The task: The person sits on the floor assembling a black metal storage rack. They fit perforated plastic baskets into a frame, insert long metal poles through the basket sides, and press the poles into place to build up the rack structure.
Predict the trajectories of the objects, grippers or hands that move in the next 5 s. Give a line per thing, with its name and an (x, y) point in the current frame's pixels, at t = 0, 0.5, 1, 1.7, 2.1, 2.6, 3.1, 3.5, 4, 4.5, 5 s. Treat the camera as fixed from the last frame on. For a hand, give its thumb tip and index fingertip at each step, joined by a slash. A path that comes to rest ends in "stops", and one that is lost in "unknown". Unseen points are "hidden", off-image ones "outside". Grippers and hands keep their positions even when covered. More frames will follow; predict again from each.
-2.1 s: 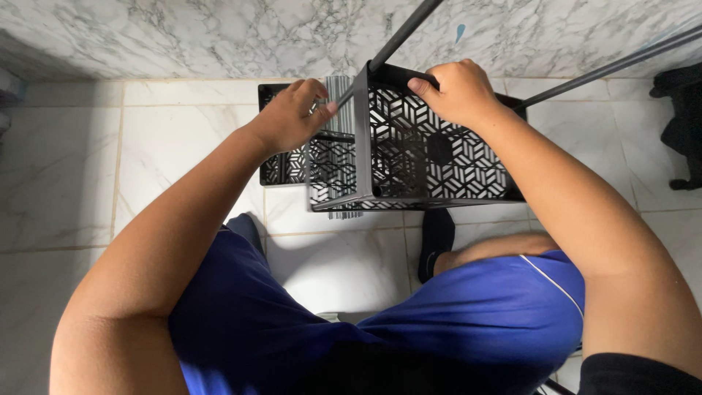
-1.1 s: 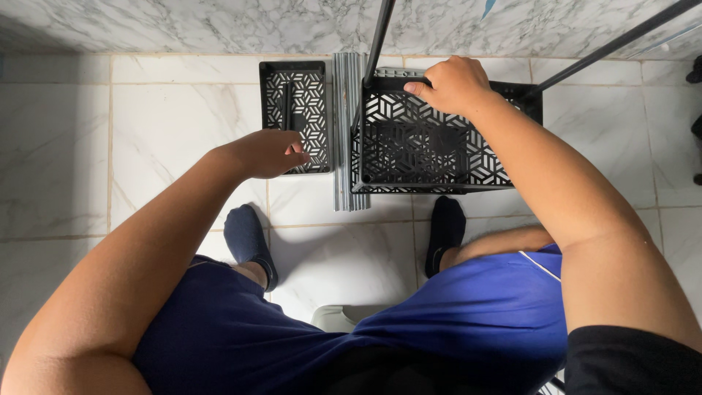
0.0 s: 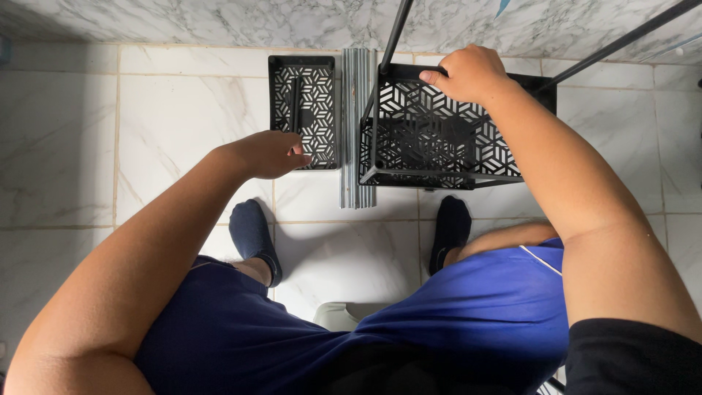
black metal pole: (297, 104) (297, 104) (297, 104) (297, 104) (293, 113) (282, 124) (352, 70) (462, 67) (437, 97) (431, 100) (419, 108)
right hand: (415, 74)/(444, 78) (426, 69)/(445, 55) (324, 149)/(316, 146) (303, 156)/(314, 160) (308, 156)/(313, 157) (284, 119)/(280, 122) (344, 40)/(351, 33) outside (436, 68)/(433, 65) (430, 72)/(429, 72) (416, 97)/(415, 83)

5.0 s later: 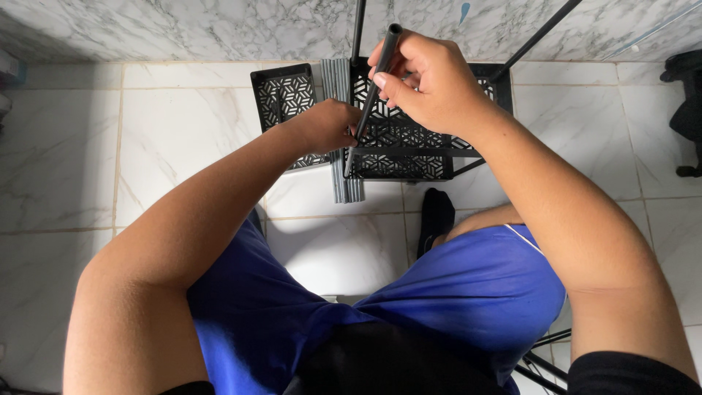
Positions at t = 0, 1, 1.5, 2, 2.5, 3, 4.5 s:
black metal pole: (376, 82) (368, 89) (367, 91) stops
right hand: (378, 79)/(376, 66) (370, 94)/(369, 81) (369, 99)/(363, 84) (364, 104)/(364, 93) (365, 107)/(363, 95) (357, 110)/(370, 101) (362, 119)/(369, 109)

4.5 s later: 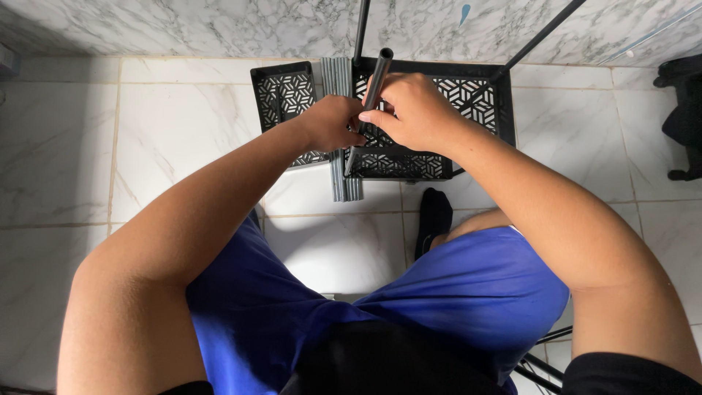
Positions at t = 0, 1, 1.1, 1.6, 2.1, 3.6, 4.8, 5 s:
black basket rack frame: (426, 127) (427, 117) (432, 117) (399, 100) (330, 130) (302, 132) (315, 141) (317, 142)
black metal pole: (373, 93) (381, 86) (391, 80) (492, 34) (491, 53) (469, 88) (492, 101) (490, 107)
left hand: (360, 143)/(358, 126) (367, 160)/(371, 144) (371, 155)/(371, 137) (393, 113)/(373, 99) (351, 90)/(316, 88) (342, 109)/(296, 108) (360, 124)/(316, 125) (363, 128)/(319, 129)
right hand: (364, 117)/(371, 107) (357, 129)/(363, 113) (369, 127)/(377, 113) (428, 76)/(436, 77) (400, 77)/(424, 68) (387, 104)/(408, 89) (398, 117)/(439, 112) (401, 120)/(439, 121)

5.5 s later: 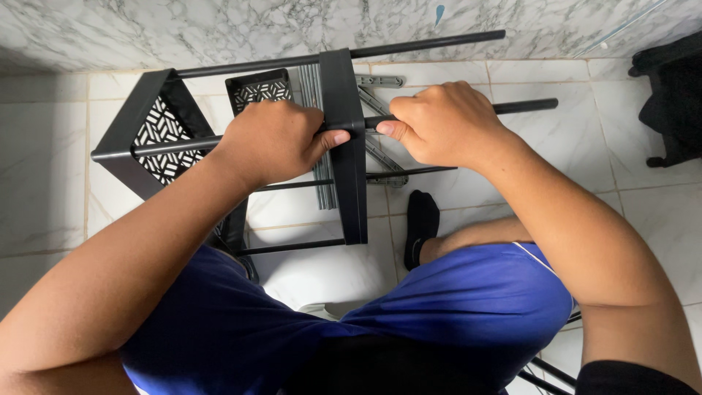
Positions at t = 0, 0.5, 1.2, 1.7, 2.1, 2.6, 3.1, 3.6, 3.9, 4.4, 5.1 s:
black basket rack frame: (291, 154) (276, 138) (273, 146) (282, 127) (325, 101) (394, 102) (397, 118) (386, 119) stops
black metal pole: (463, 113) (471, 75) (463, 102) (462, 28) (320, 19) (323, 55) (336, 74) (316, 81) stops
black metal pole: (257, 135) (257, 135) (257, 135) (257, 135) (257, 135) (257, 135) (257, 135) (257, 135) (257, 135) (256, 125) (401, 143)
left hand: (346, 140)/(302, 144) (337, 109)/(285, 113) (344, 130)/(293, 134) (336, 82)/(288, 89) (302, 53)/(280, 80) (276, 123)/(274, 121) (261, 125)/(250, 137) (244, 144)/(234, 148) (231, 160)/(231, 161) (235, 189)/(231, 190) (306, 180)/(304, 163)
right hand: (381, 126)/(414, 129) (382, 92)/(403, 80) (390, 111)/(412, 115) (394, 85)/(399, 66) (366, 122)/(392, 105) (387, 128)/(395, 122) (394, 150)/(399, 145) (327, 202)/(343, 204) (291, 185)/(270, 175) (257, 165)/(259, 163) (396, 107)/(409, 111)

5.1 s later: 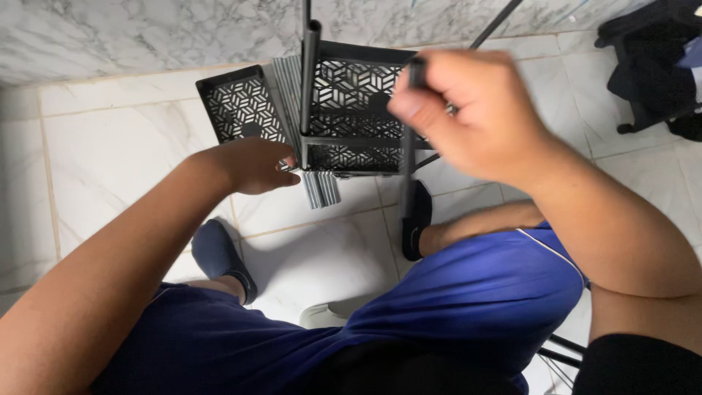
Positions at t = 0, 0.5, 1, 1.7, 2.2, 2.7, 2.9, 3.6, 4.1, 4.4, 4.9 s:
black basket rack frame: (367, 110) (367, 110) (378, 107) (316, 61) (289, 113) (317, 130) (318, 122) (263, 145) (264, 147) stops
black metal pole: (309, 77) (309, 77) (306, 72) hidden hidden hidden hidden (401, 15) (410, 15) (419, 22) (416, 16)
black metal pole: (410, 137) (500, 54) (489, 65) (481, 5) (380, 27) (325, 32) (370, 12) outside (401, 65) (432, 89) (451, 82)
left hand: (298, 181)/(291, 163) (431, 183)/(385, 192) (390, 130)/(376, 125) (330, 17)/(297, 14) (295, 42)/(269, 59) (327, 46)/(313, 77) (335, 61)/(324, 114) (301, 115)/(246, 119) (301, 113)/(245, 120) (304, 123)/(247, 127) (311, 121)/(252, 129)
right hand: (401, 99)/(412, 102) (514, 22)/(523, 30) (518, 27)/(528, 35) (542, 11)/(557, 36) (395, 111)/(414, 107) (333, 99)/(346, 109) (360, 65)/(355, 70) (410, 45)/(397, 40) (400, 74)/(400, 60) (393, 107)/(386, 76) (388, 102)/(391, 82)

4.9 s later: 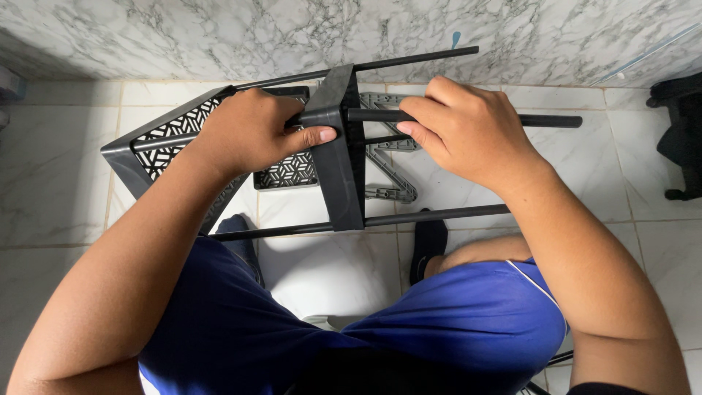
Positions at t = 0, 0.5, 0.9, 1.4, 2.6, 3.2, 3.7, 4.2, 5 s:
left hand: (332, 137)/(282, 137) (341, 143)/(289, 140) (345, 145)/(293, 142) (348, 150)/(294, 146) (352, 156)/(297, 150) (350, 156)/(297, 150) (351, 154)/(298, 149) (353, 154)/(297, 150) (358, 160)/(304, 152)
right hand: (404, 129)/(408, 112) (403, 130)/(408, 112) (402, 130)/(409, 114) (403, 131)/(415, 116) (409, 139)/(421, 127) (412, 143)/(424, 122) (418, 131)/(429, 115) (412, 133)/(426, 121) (412, 139)/(414, 128)

